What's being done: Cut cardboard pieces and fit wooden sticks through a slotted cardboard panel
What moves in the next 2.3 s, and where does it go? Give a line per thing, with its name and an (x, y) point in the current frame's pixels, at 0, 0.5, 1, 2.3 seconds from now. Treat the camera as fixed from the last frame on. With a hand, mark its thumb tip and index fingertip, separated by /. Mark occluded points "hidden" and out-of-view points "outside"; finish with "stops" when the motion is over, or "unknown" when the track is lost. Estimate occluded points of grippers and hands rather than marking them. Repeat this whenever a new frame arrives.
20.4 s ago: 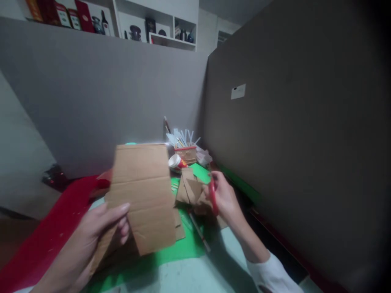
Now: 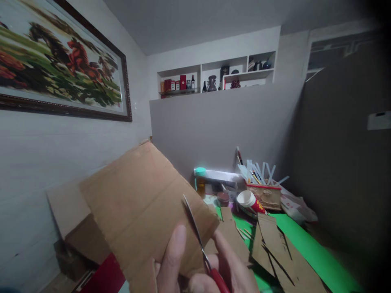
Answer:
large brown cardboard sheet: hidden hidden (170, 201) (168, 185)
red-handled scissors: hidden hidden (237, 230) (220, 261)

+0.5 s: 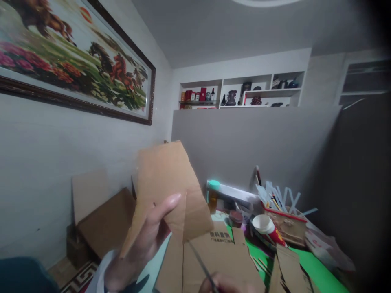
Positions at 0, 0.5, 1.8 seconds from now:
large brown cardboard sheet: hidden (199, 212) (193, 194)
red-handled scissors: hidden (264, 257) (244, 285)

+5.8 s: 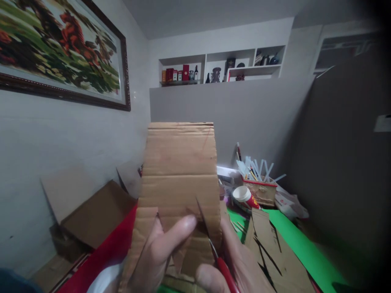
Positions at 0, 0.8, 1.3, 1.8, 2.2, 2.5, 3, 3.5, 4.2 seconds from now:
large brown cardboard sheet: (178, 191) (181, 195) (184, 194) (167, 181) (158, 176) (147, 163) (162, 176) (180, 190) (210, 267)
red-handled scissors: hidden hidden (221, 246) (213, 241) (238, 242) (202, 274) outside (219, 285) (283, 246)
small triangular cardboard piece: hidden hidden hidden (199, 251) outside outside hidden hidden hidden
left hand: (190, 215)/(187, 188) (197, 219)/(194, 190) (201, 212)/(193, 186) (190, 198)/(191, 213) (177, 184)/(181, 196) (165, 179)/(167, 188) unknown

